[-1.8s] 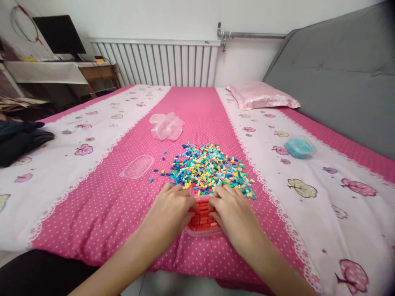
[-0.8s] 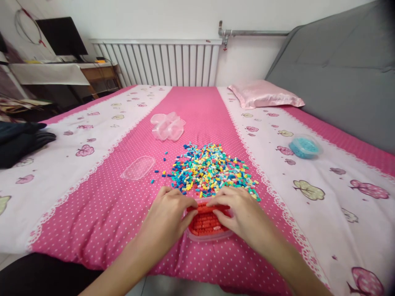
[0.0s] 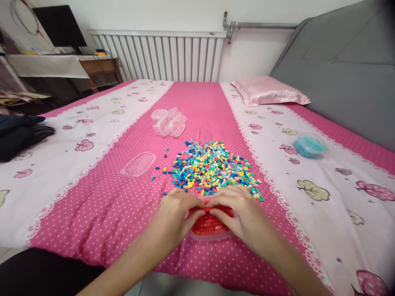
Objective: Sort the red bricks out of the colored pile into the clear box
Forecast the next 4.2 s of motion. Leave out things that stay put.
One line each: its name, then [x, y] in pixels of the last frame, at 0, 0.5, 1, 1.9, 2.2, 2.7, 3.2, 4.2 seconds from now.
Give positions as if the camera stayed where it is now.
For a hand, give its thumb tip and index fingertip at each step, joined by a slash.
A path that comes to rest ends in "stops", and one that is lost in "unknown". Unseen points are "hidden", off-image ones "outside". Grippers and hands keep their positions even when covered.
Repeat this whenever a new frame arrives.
long strip of red bricks: [207, 210] [208, 211] [208, 206] [207, 209] [212, 212] [215, 214] [212, 211] [212, 210]
left hand: [201, 210]/[207, 211] [204, 210]/[209, 213] [203, 205]/[208, 204] [203, 210]/[208, 210] [203, 214]/[205, 214] [201, 214]/[201, 217] [201, 213]/[202, 211] [194, 211]/[196, 214]
right hand: [211, 209]/[205, 210] [211, 209]/[207, 212] [215, 202]/[207, 205] [215, 206]/[204, 209] [223, 213]/[208, 210] [235, 207]/[229, 211] [228, 211]/[225, 214] [232, 209]/[227, 212]

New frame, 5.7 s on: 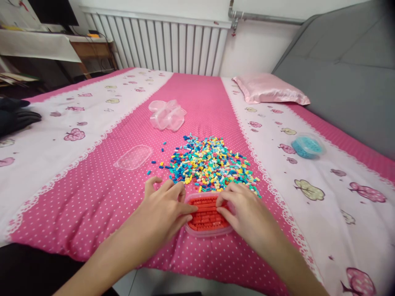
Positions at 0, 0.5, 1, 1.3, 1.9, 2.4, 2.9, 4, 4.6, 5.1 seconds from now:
long strip of red bricks: [207, 209] [206, 207] [207, 209] [208, 207] [208, 201] [210, 203] [208, 213] [207, 218] [210, 218] [212, 212]
left hand: [189, 213]/[195, 218] [188, 216]/[193, 220] [194, 208]/[195, 211] [195, 206]/[196, 212] [194, 201]/[196, 205] [200, 206]/[207, 210] [197, 212]/[203, 214] [191, 212]/[193, 219] [198, 220]/[200, 221] [204, 212]/[203, 215]
right hand: [223, 206]/[219, 210] [221, 203]/[220, 207] [219, 211]/[218, 210] [219, 208]/[218, 210] [220, 199]/[214, 202] [221, 201]/[214, 206] [220, 212]/[213, 215] [221, 219]/[216, 220] [223, 215]/[218, 219] [219, 211]/[219, 215]

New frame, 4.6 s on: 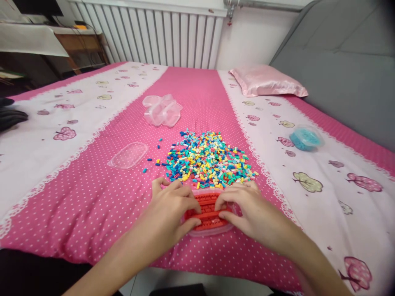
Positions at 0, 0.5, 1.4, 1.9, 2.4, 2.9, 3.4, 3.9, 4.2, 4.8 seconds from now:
long strip of red bricks: [209, 215] [210, 209] [213, 205] [218, 205] [220, 205] [223, 204] [222, 203] [216, 203] [214, 203] [211, 203]
left hand: [196, 218]/[198, 218] [202, 209]/[202, 212] [200, 206]/[203, 209] [211, 205]/[208, 209] [221, 205]/[217, 207] [223, 203]/[220, 208] [212, 201]/[214, 210] [205, 205]/[207, 208] [203, 203]/[204, 210] [204, 202]/[204, 209]
right hand: [222, 211]/[217, 216] [218, 208]/[217, 211] [223, 206]/[218, 205] [228, 205]/[223, 202] [233, 203]/[229, 206] [236, 195]/[229, 202] [239, 195]/[229, 199] [233, 202]/[225, 205] [227, 202]/[222, 204] [222, 202]/[220, 206]

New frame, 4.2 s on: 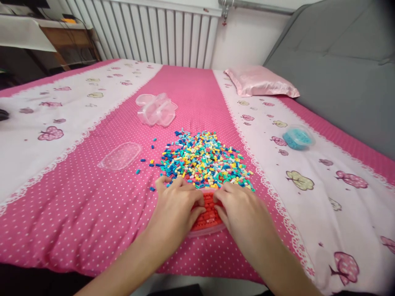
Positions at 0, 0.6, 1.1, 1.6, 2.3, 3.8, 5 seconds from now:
long strip of red bricks: [209, 204] [206, 204] [204, 204] [207, 201] [197, 206] stops
left hand: [198, 205]/[199, 211] [199, 203]/[199, 210] [198, 200]/[196, 208] [197, 203]/[196, 207] [188, 195]/[186, 199] [167, 233]/[177, 200] [157, 197]/[166, 187]
right hand: [222, 203]/[217, 206] [217, 204]/[215, 207] [213, 199]/[210, 204] [223, 197]/[216, 198] [227, 194]/[216, 196] [210, 207]/[199, 209] [228, 190]/[226, 192]

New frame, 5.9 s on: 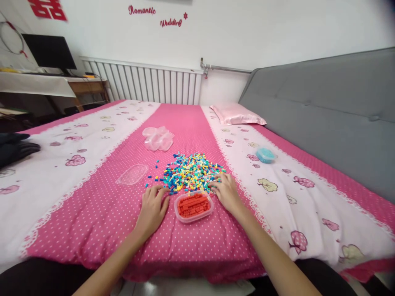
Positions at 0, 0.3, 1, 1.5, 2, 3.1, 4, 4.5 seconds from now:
short stack of red bricks: hidden hidden [215, 185] [189, 197] [189, 199] [174, 198] [191, 200] [191, 200]
small red brick: hidden hidden hidden hidden hidden [185, 191] [193, 199] [194, 197]
left hand: [167, 197]/[170, 192] [168, 197]/[170, 193] [165, 192]/[168, 189] [189, 194]/[189, 197] [188, 196]/[188, 202] [170, 200]/[174, 199] [188, 202]/[190, 201] [188, 201]/[189, 202]

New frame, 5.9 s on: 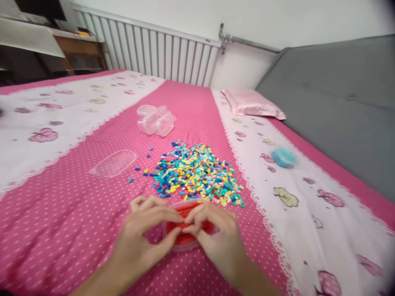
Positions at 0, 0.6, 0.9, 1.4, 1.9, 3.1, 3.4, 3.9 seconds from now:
short stack of red bricks: [183, 225] [184, 221] [175, 221] [175, 224] [175, 223] [188, 217] stops
small red brick: hidden hidden hidden hidden [216, 192] [191, 217] stops
left hand: [177, 222]/[185, 222] [176, 221]/[180, 219] [170, 220]/[173, 219] [170, 222]/[173, 223] [169, 222]/[173, 223] [181, 217]/[183, 224] [181, 218]/[182, 225] [180, 215]/[181, 220]
right hand: [186, 223]/[196, 236] [195, 209]/[203, 221] [226, 192]/[220, 191] [218, 193]/[213, 195] [220, 193]/[216, 195] [192, 215]/[191, 219] [192, 216]/[190, 221] [194, 215]/[188, 217]

